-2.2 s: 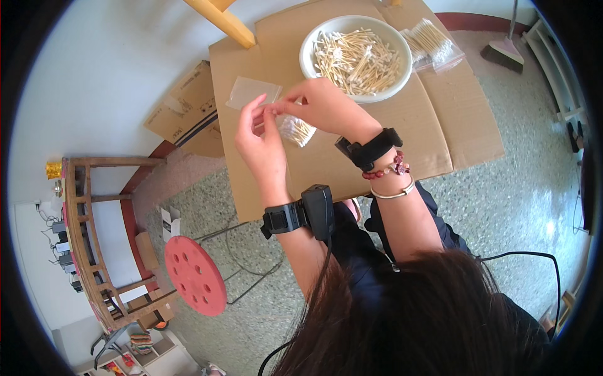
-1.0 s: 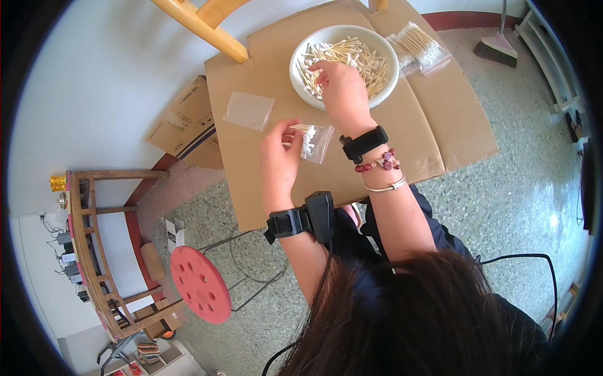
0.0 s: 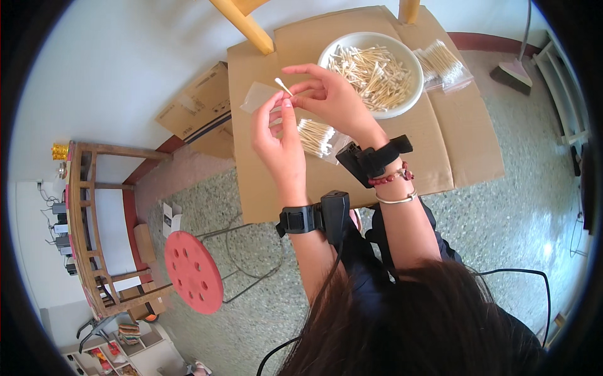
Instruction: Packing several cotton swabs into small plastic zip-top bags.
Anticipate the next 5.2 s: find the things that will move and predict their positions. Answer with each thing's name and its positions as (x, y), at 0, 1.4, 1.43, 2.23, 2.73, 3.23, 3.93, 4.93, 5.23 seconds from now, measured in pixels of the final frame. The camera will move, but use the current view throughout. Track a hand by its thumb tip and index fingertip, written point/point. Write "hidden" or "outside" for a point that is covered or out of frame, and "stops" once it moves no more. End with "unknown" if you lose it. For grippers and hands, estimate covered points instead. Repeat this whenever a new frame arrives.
clear zip-top bag of cotton swabs: (318, 139) (317, 135) (319, 135) (308, 120) (308, 123) (307, 126) (306, 127) (321, 128) (315, 111)
wooden cotton swab: (290, 93) (336, 53) (338, 54) (301, 89) (303, 100) (301, 110) hidden hidden hidden
left hand: (288, 104)/(282, 94) (339, 150)/(336, 148) (337, 151)/(335, 149) (293, 117)/(292, 111) (297, 122)/(292, 107) (293, 121)/(287, 104) (296, 120)/(291, 105) (321, 136)/(324, 130) (321, 121)/(317, 117)
right hand: (297, 99)/(289, 73) (346, 50)/(344, 44) (346, 50)/(344, 43) (310, 79)/(309, 74) (305, 92)/(306, 87) (308, 109)/(310, 104) (310, 113)/(310, 109) (352, 79)/(349, 61) (325, 75)/(323, 58)

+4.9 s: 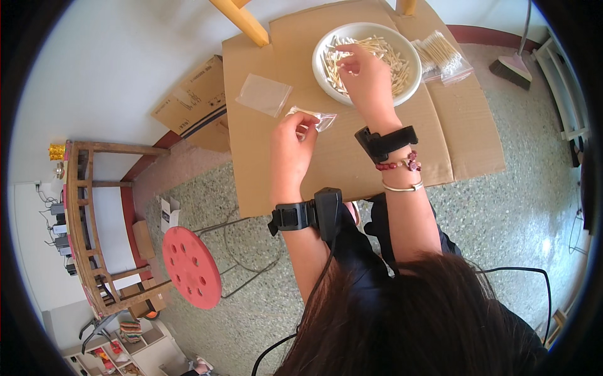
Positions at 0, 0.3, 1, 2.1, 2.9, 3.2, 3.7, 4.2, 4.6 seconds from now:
clear zip-top bag of cotton swabs: (311, 119) (305, 102) (314, 113) (310, 116) (311, 103) (311, 112) (309, 116) stops
wooden cotton swab: hidden (302, 82) (298, 91) (283, 92) (312, 63) (304, 78) (294, 95) (292, 95) (290, 98)
left hand: (312, 128)/(314, 122) (311, 113)/(307, 109) (297, 104)/(295, 98) (281, 96)/(279, 91) (312, 101)/(308, 102) (285, 106)/(287, 97) (286, 107)/(282, 97) unknown
right hand: (342, 69)/(340, 50) (314, 65)/(312, 47) (299, 89)/(296, 73) (290, 85)/(297, 92) (320, 54)/(323, 58) (308, 70)/(309, 61) (300, 87)/(305, 82) (300, 85)/(305, 80) (299, 94)/(302, 90)

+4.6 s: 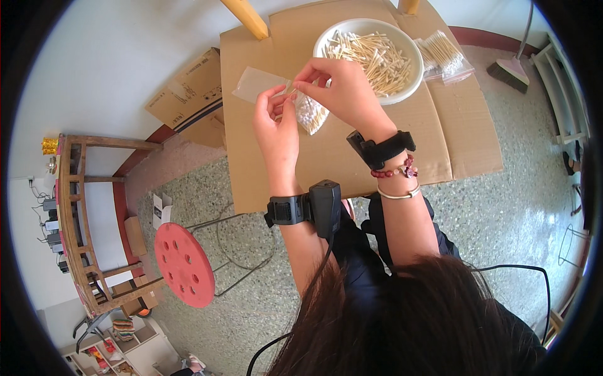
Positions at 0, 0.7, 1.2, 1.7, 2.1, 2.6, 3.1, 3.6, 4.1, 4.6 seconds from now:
clear zip-top bag of cotton swabs: (310, 111) (308, 114) (294, 101) (269, 116) (274, 106) (293, 113) (364, 158) (376, 195) (365, 201) (381, 210)
left hand: (290, 98)/(285, 86) (288, 99)/(282, 87) (279, 96)/(272, 82) (210, 116)/(213, 94) (233, 96)/(256, 77) (269, 99)/(285, 86) (333, 152)/(354, 127) (357, 206)/(345, 182) (323, 196)/(334, 190) (353, 217)/(356, 204)
right hand: (302, 86)/(304, 83) (298, 100)/(308, 95) (300, 72)/(299, 68) (282, 135)/(268, 106) (283, 122)/(273, 101) (309, 99)/(298, 96) (382, 181)/(380, 139) (396, 191)/(391, 159) (384, 199)/(385, 172) (396, 197)/(400, 173)

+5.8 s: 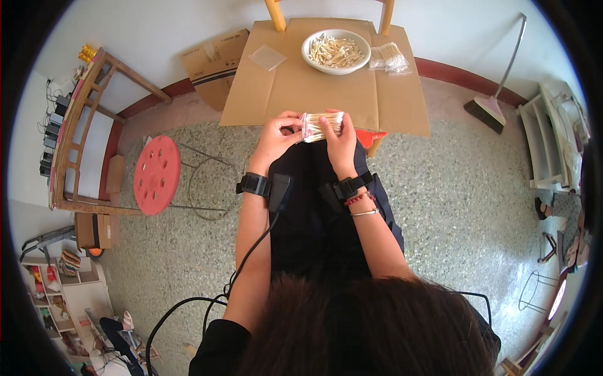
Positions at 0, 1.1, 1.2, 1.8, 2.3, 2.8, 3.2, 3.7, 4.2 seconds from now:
left hand: (304, 134)/(305, 128) (310, 126)/(307, 119) (308, 125)/(306, 119) (303, 122)/(301, 116) (299, 125)/(296, 119) (304, 124)/(299, 119) (301, 124)/(301, 113) stops

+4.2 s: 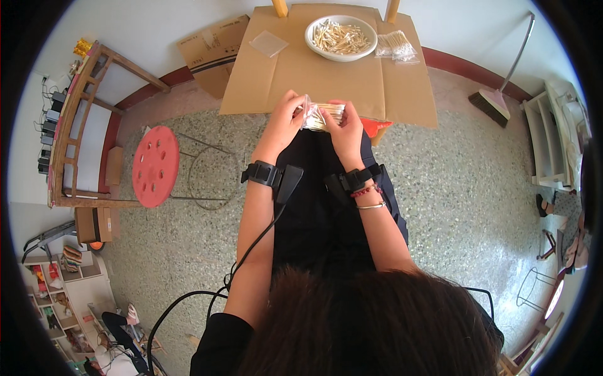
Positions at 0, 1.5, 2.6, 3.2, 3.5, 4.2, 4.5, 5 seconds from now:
clear zip-top bag of cotton swabs: (321, 116) (328, 106) (328, 107) (302, 85) (294, 84) (301, 89) stops
white bowl of cotton swabs: (341, 38) (341, 38) (341, 38) (341, 38) (341, 38) (353, 55) stops
left hand: (308, 110)/(308, 102) (324, 113)/(319, 91) (319, 113)/(313, 103) (289, 87)/(292, 83) (288, 88)/(285, 84) (308, 99)/(307, 96) (310, 109)/(314, 108) (314, 135)/(314, 127)
right hand: (322, 110)/(330, 105) (343, 102)/(340, 98) (342, 103)/(341, 98) (344, 90)/(350, 81) (350, 71)/(352, 51) (363, 74)/(370, 74) (394, 79)/(397, 81) (343, 138)/(342, 137)

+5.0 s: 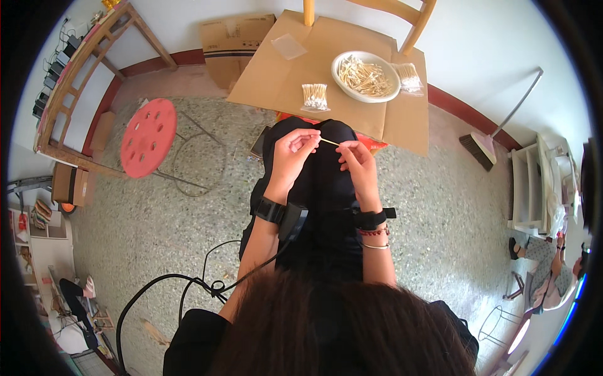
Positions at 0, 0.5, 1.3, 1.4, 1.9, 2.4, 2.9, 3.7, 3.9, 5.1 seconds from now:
clear zip-top bag of cotton swabs: (315, 97) (315, 97) (315, 97) (315, 97) (316, 99) (327, 109) (324, 107) (323, 108) (323, 108) (317, 103)
wooden cotton swab: (330, 142) (330, 140) (329, 137) (335, 134) (342, 133) (338, 123) hidden hidden hidden hidden
left hand: (316, 138)/(317, 132) (328, 150)/(328, 142) (328, 138)/(329, 133) (325, 124)/(326, 120) (314, 109)/(311, 106) (324, 116)/(323, 111) (328, 122)/(328, 117) (328, 122)/(327, 119) (328, 120)/(326, 117) (351, 134)/(351, 123)
right hand: (342, 147)/(340, 146) (337, 146)/(342, 138) (336, 152)/(331, 151) (343, 153)/(337, 153) (349, 145)/(345, 150) (339, 126)/(342, 132) (339, 119)/(345, 123) (372, 95)/(371, 91) (376, 81)/(370, 75) (351, 135)/(354, 129)

